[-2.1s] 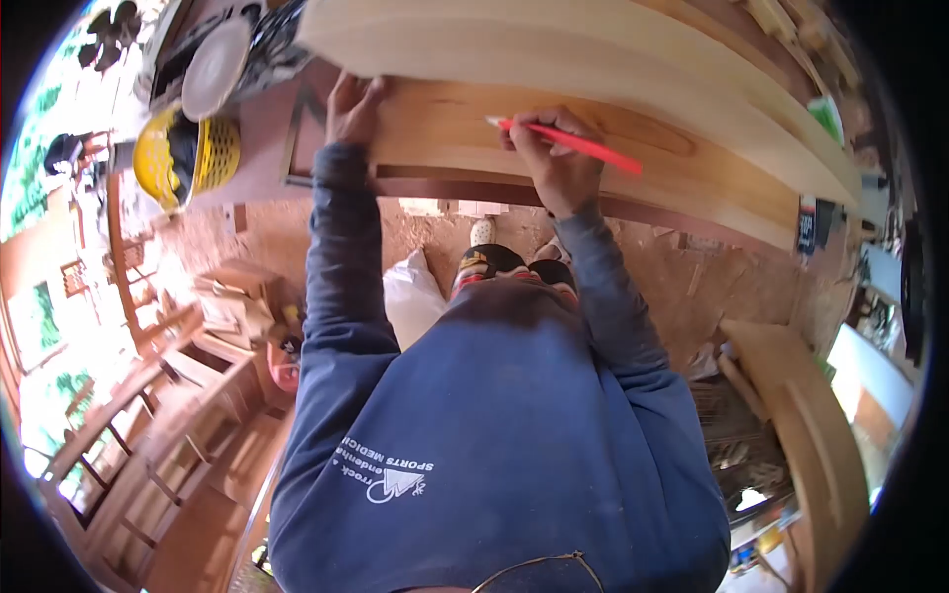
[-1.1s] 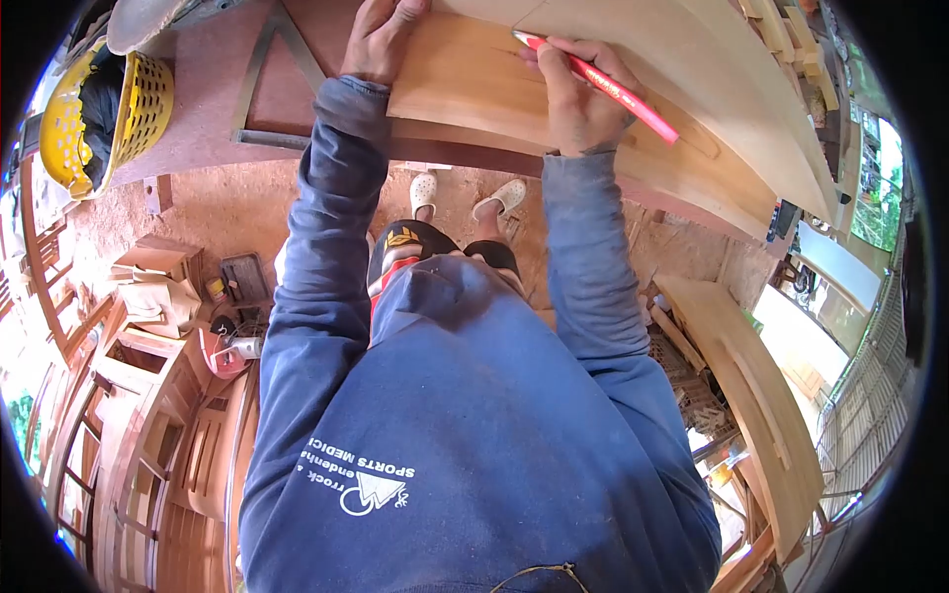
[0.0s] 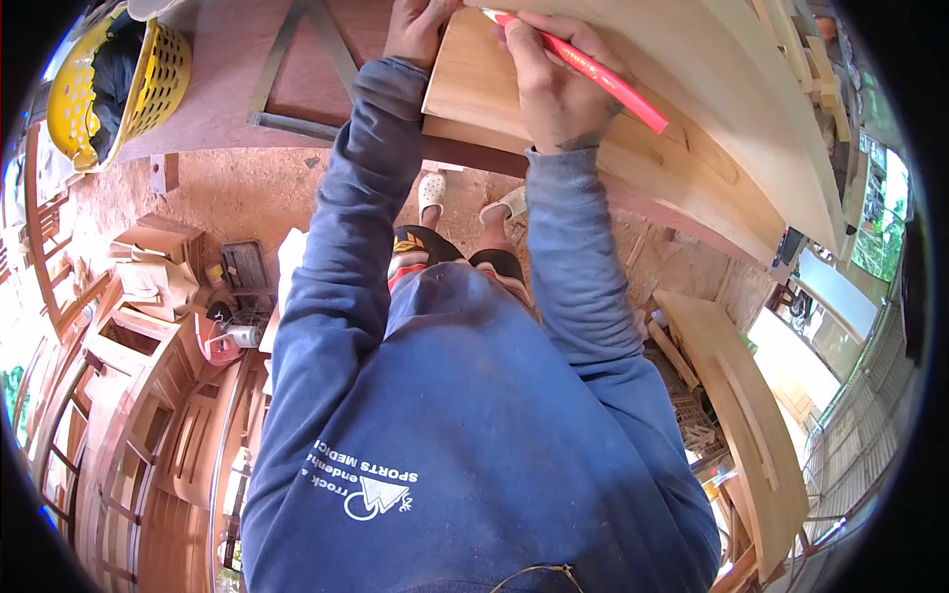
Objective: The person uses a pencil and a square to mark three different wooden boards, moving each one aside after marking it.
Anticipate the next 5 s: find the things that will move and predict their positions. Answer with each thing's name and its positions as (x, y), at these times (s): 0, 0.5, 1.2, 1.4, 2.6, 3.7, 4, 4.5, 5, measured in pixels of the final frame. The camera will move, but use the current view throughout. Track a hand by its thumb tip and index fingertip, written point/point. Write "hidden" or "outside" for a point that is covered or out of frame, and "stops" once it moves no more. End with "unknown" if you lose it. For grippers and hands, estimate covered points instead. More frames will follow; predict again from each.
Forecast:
red carpenter pencil: (581, 64) (566, 57) (564, 57) (567, 61) (852, 251) (780, 169) (772, 176) (768, 282) (774, 284)
metal triangle square: (305, 82) (305, 82) (305, 82) (305, 82) hidden (311, 66) (291, 102) (742, 241) (776, 250)
pale curved wooden board: (704, 59) (693, 49) (699, 55) (703, 55) (757, 109) (716, 40) stops
right hand: (521, 27)/(523, 23) (508, 21)/(512, 18) (506, 21)/(510, 23) (508, 23)/(509, 25) (854, 234)/(847, 213) (774, 167)/(769, 150) (773, 173)/(768, 156) (769, 267)/(744, 260) (775, 275)/(758, 281)

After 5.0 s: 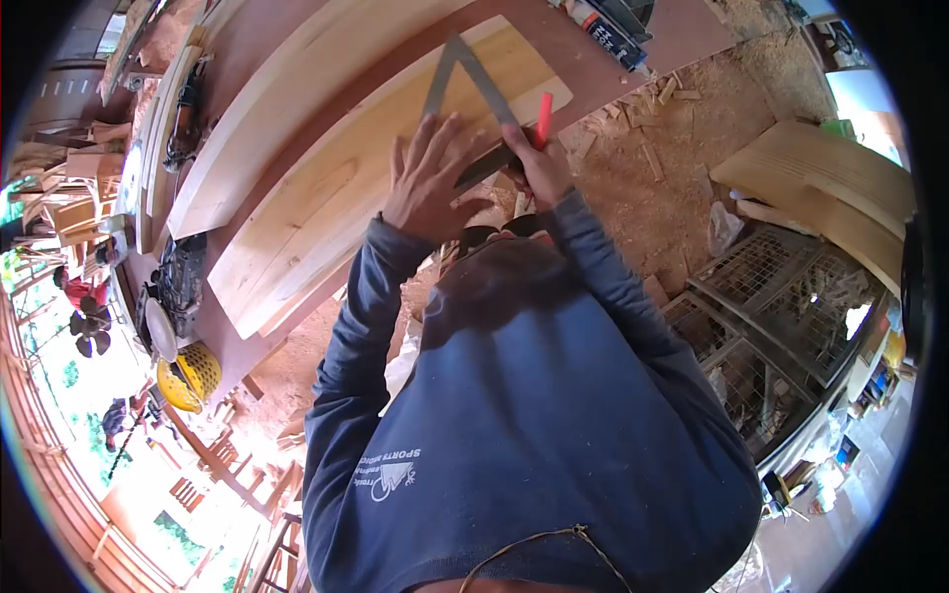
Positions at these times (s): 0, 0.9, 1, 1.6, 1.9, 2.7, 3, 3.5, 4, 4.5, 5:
red carpenter pencil: (543, 126) (592, 123) (583, 112) (525, 93) (511, 74) (478, 50) (482, 59) (484, 47) (624, 77) (253, 333) (453, 73)
metal triangle square: (463, 119) (452, 100) (450, 103) (446, 112) (445, 110) (407, 142) (397, 161) (401, 159) (402, 164) (402, 170) (410, 183)
left hand: (480, 196)/(477, 141) (474, 171)/(479, 132) (474, 171)/(478, 132) (468, 172)/(473, 131) (469, 169)/(474, 129) (473, 184)/(462, 141) (470, 186)/(463, 149) (475, 187)/(468, 149) (472, 189)/(463, 148) (479, 192)/(470, 163) (480, 175)/(470, 153)
right hand: (509, 128)/(510, 159) (569, 97)/(538, 113) (578, 81)/(536, 97) (499, 80)/(493, 70) (487, 67)/(480, 59) (447, 52)/(436, 49) (453, 55)/(445, 52) (461, 51)/(457, 51) (566, 86)/(555, 96) (246, 363)/(240, 338) (422, 83)/(412, 60)

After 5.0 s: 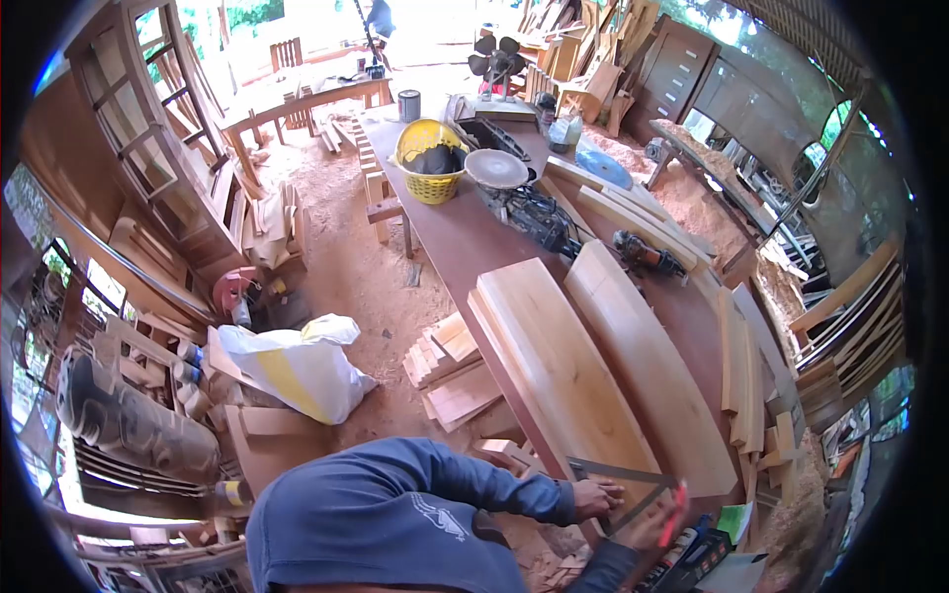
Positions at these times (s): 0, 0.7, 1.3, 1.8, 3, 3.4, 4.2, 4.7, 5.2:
red carpenter pencil: (675, 513) (669, 532) (662, 533) (662, 531) (662, 534) stops
right hand: (676, 502)/(681, 490) (671, 522)/(678, 522) (670, 522)/(674, 521) (669, 522)/(672, 523) (670, 523)/(674, 523) (669, 524)/(674, 524) (669, 523)/(674, 523) (670, 523)/(673, 523) (676, 524)/(683, 522)

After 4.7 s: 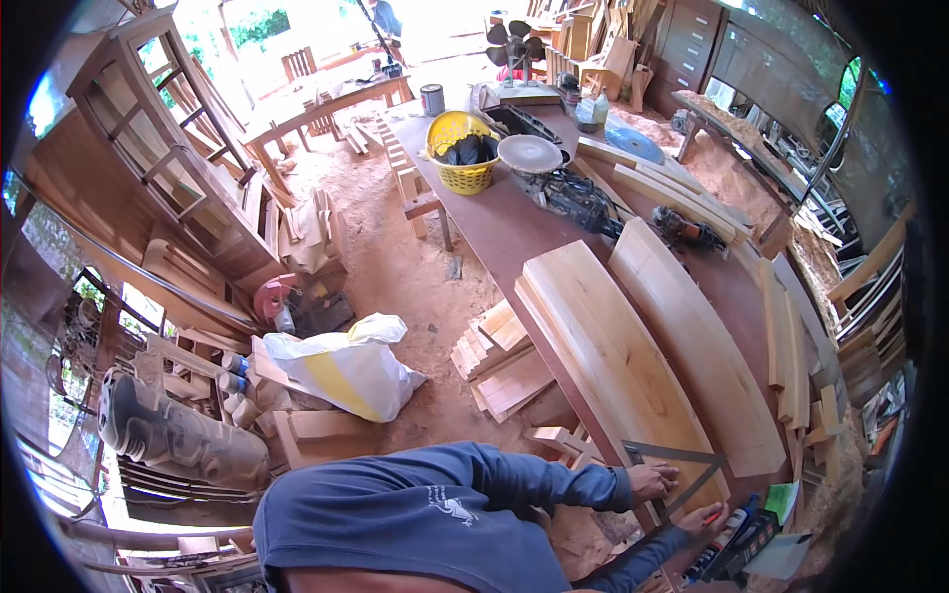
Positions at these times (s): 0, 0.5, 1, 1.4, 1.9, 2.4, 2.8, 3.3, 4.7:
red carpenter pencil: (712, 516) (714, 522) (720, 526) (722, 524) (725, 524) (721, 529) (721, 533) (726, 552) (712, 544)
metal triangle square: (669, 471) (678, 474) (684, 478) (682, 476) (681, 477) (685, 485) (685, 487) (692, 492) (697, 511)
left hand: (647, 502)/(660, 497) (647, 502)/(669, 497) (656, 501)/(678, 499) (655, 503)/(676, 499) (650, 504)/(678, 501) (652, 511)/(682, 507) (651, 513)/(681, 508) (661, 506)/(687, 512) (671, 525)/(693, 527)
right hand: (723, 504)/(726, 504) (729, 505)/(736, 502) (729, 514)/(739, 505) (730, 514)/(742, 505) (735, 513)/(738, 502) (733, 518)/(735, 506) (733, 523)/(736, 505) (738, 555)/(737, 533) (719, 532)/(726, 527)

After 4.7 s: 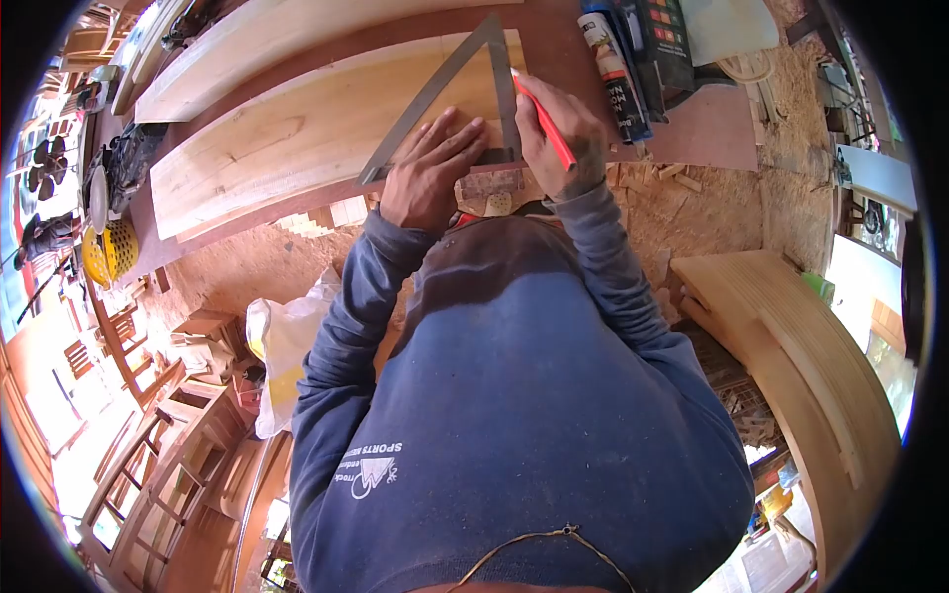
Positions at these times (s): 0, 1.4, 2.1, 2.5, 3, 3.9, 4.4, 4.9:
red carpenter pencil: (544, 120) (550, 64) (554, 76) (559, 78) (635, 144) (306, 291) (189, 199) (165, 175)
metal triangle square: (460, 119) (433, 128) (433, 127) (434, 130) (438, 127) (252, 335) (241, 380) (223, 322)
left hand: (456, 170)/(486, 135) (454, 190)/(480, 149) (449, 188)/(475, 149) (456, 187)/(478, 148) (460, 182)/(479, 155) (249, 350)/(247, 340) (245, 399)/(246, 392) (232, 347)/(233, 339)
right hand: (527, 97)/(527, 80) (515, 50)/(512, 50) (527, 69)/(522, 78) (518, 67)/(516, 75) (579, 136)/(571, 134) (266, 283)/(291, 269) (173, 215)/(186, 196) (157, 173)/(156, 164)

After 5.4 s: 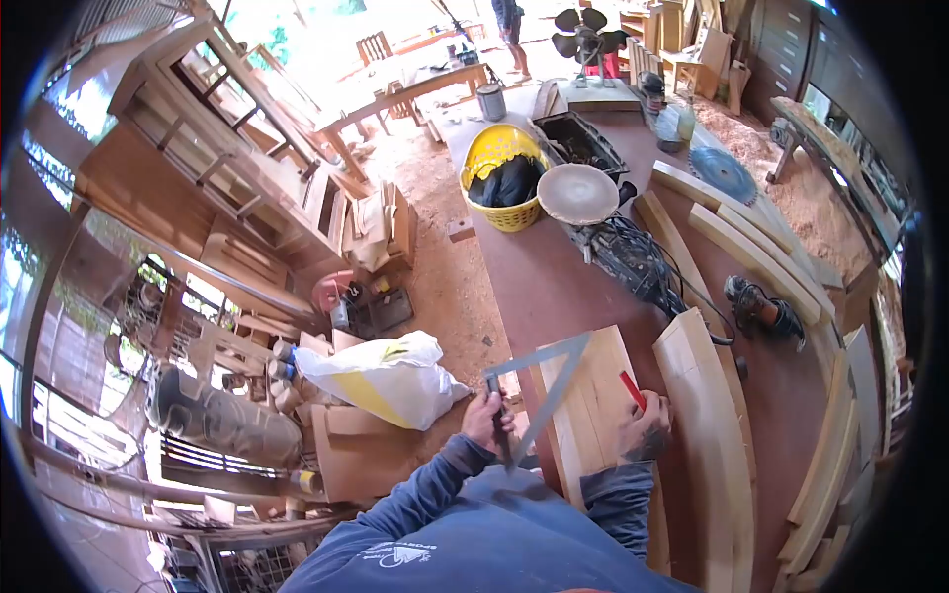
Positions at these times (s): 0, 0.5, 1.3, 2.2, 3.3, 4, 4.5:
metal triangle square: (529, 387) (577, 398) (573, 384) stops
left hand: (494, 392)/(502, 394) (550, 404)/(550, 413) (546, 388)/(544, 392) (547, 389)/(547, 393) (547, 389)/(549, 404) stops

